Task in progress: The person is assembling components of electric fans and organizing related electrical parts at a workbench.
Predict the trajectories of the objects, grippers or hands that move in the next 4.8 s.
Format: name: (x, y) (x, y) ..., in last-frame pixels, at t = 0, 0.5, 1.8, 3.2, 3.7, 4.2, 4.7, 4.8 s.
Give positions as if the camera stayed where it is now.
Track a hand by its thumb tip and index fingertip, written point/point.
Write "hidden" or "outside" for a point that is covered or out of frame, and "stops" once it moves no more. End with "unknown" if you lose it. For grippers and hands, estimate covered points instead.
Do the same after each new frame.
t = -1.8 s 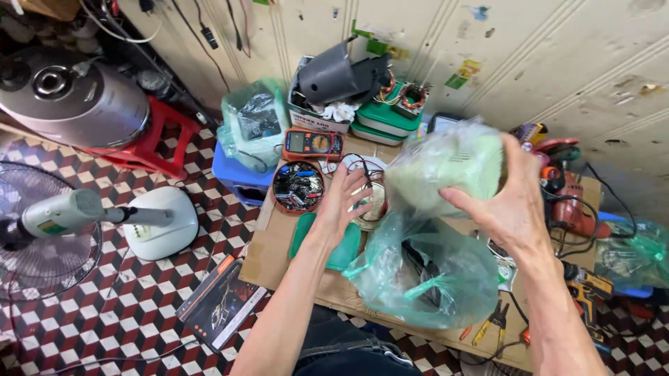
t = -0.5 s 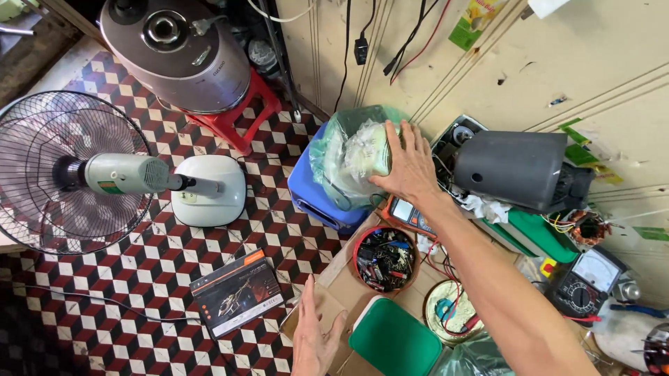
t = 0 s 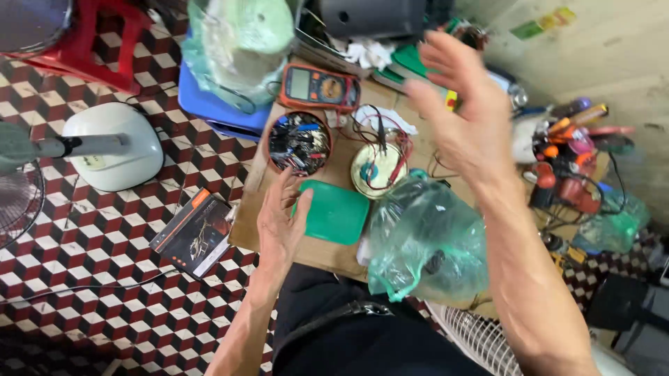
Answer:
translucent green plastic bag: (429, 242) (497, 265) (541, 298) (626, 362) stops
clear bag of black electrical parts: hidden (481, 257) (467, 262) (532, 298) (522, 283) (474, 286) (327, 212) (344, 210)
left hand: (313, 196)/(292, 170) (434, 259)/(417, 227) (509, 316)/(493, 288) (576, 354)/(540, 294) (568, 359)/(544, 289) (510, 335)/(466, 268) (356, 245)/(316, 214) (369, 248)/(340, 209)
right hand: (414, 87)/(435, 36) (462, 275)/(456, 263) (487, 270)/(500, 255) (555, 297)/(550, 281) (567, 289)/(539, 265) (529, 278)/(494, 256) (512, 316)/(521, 296) (528, 304)/(580, 288)

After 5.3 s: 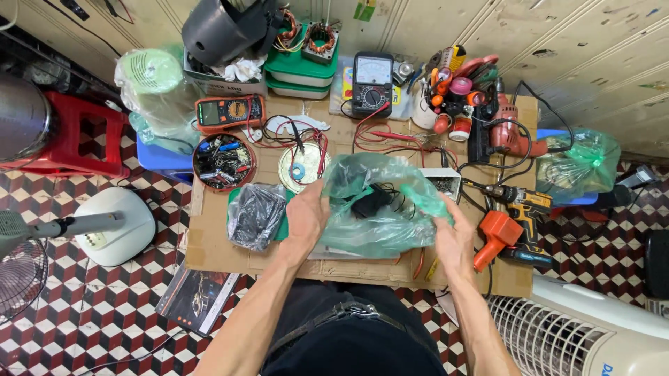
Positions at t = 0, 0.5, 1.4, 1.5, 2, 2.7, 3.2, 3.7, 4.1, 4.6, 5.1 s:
translucent green plastic bag: (380, 206) (392, 137) (525, 154) (542, 173) (486, 175) (488, 188) stops
clear bag of black electrical parts: (256, 216) (256, 216) (256, 216) (256, 216) (256, 216) (239, 215) (324, 233) (346, 233) stops
left hand: (323, 194)/(325, 184) (336, 125)/(335, 124) (454, 200)/(467, 148) (457, 192)/(484, 163) (373, 246)/(368, 215) (237, 238)/(202, 203) (294, 237)/(309, 217) (315, 234)/(322, 226) (343, 243)/(348, 230) (349, 231)/(349, 228) (349, 218)/(351, 229)
right hand: (437, 215)/(440, 190) (432, 122)/(424, 111) (502, 171)/(500, 157) (526, 182)/(527, 171) (469, 191)/(480, 181) (318, 267)/(327, 244) (340, 245)/(337, 228) (349, 246)/(364, 234) (356, 251)/(359, 242) (353, 243)/(358, 237) (356, 242)/(358, 237)

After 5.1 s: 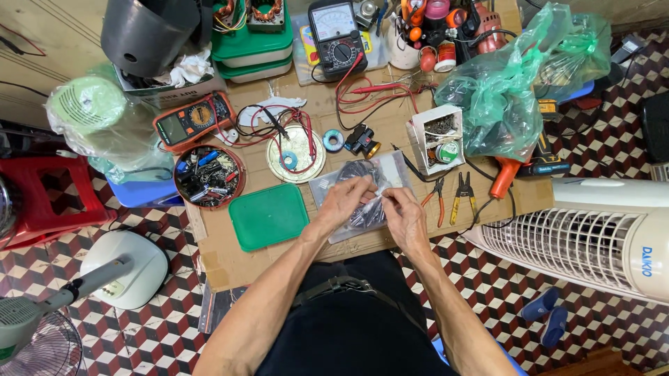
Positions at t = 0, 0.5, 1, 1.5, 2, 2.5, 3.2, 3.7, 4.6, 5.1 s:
clear bag of black electrical parts: (362, 194) (362, 200) (370, 205) (371, 205) (371, 206) (373, 205) stops
left hand: (368, 178)/(373, 189) (370, 206)/(370, 191) (364, 207)/(358, 200) (364, 213)/(360, 204) (362, 202)/(362, 194) (372, 211)/(370, 203) (370, 212)/(371, 204) stops
right hand: (384, 200)/(385, 194) (382, 202)/(380, 195) (372, 207)/(376, 204) (372, 208)/(373, 203) (374, 211)/(378, 207) (378, 210)/(381, 204) (381, 212)/(380, 206) (384, 212)/(383, 208) stops

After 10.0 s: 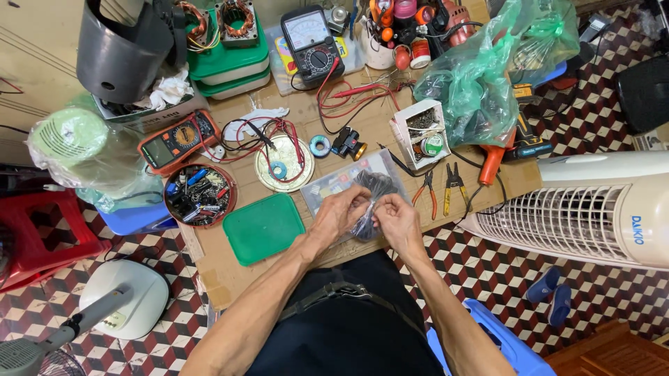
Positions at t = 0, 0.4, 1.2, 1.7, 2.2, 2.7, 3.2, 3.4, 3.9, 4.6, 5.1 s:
clear bag of black electrical parts: (370, 204) (368, 204) (368, 207) (368, 206) (366, 205) (367, 205) (369, 199) (364, 198) (354, 201) stops
left hand: (367, 206)/(365, 199) (370, 207)/(366, 201) (368, 210)/(362, 204) (365, 214)/(363, 208) (368, 212)/(359, 201) (367, 213)/(362, 202) (357, 190)/(362, 178) (341, 173)/(341, 157) (350, 227)/(345, 202) (346, 225)/(323, 174) (341, 230)/(315, 183)
right hand: (378, 206)/(376, 208) (376, 206)/(381, 202) (378, 208)/(375, 202) (378, 203)/(380, 199) (374, 207)/(372, 200) (380, 199)/(377, 199) (365, 225)/(371, 213) (361, 248)/(358, 246) (361, 191)/(354, 186) (352, 206)/(366, 165) (354, 210)/(369, 177)

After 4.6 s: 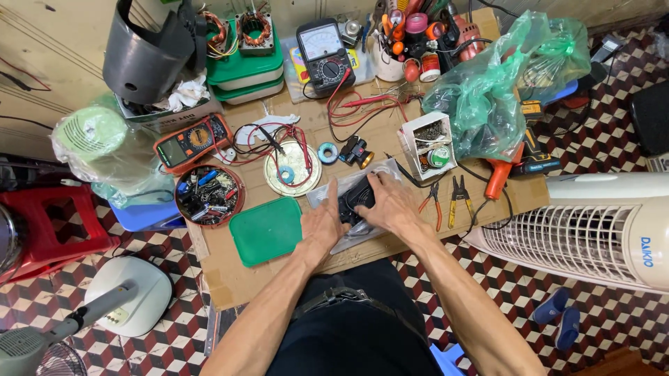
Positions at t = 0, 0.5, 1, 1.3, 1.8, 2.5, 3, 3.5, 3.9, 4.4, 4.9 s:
clear bag of black electrical parts: (358, 204) (354, 207) (353, 212) (352, 215) (360, 214) (339, 219) (370, 199) (407, 193) (399, 194) (393, 148) (380, 132)
small black square cooling fan: hidden hidden hidden (363, 215) (410, 182) (273, 220) (251, 224) (283, 211) (280, 212) (270, 212) (255, 214)
left hand: (349, 230)/(330, 179) (344, 234)/(321, 187) (347, 244)/(328, 193) (343, 245)/(322, 199) (345, 244)/(325, 200) (246, 216)/(266, 204) (211, 224)/(246, 204) (258, 210)/(275, 199) (261, 215)/(270, 207) (250, 219)/(257, 213) (242, 227)/(243, 220)
right hand: (357, 210)/(372, 171) (358, 214)/(375, 184) (364, 221)/(355, 198) (370, 228)/(364, 204) (432, 188)/(438, 177) (315, 269)/(311, 248) (346, 234)/(339, 203) (371, 212)/(368, 187) (377, 217)/(364, 196) (367, 148)/(361, 127) (331, 139)/(329, 124)

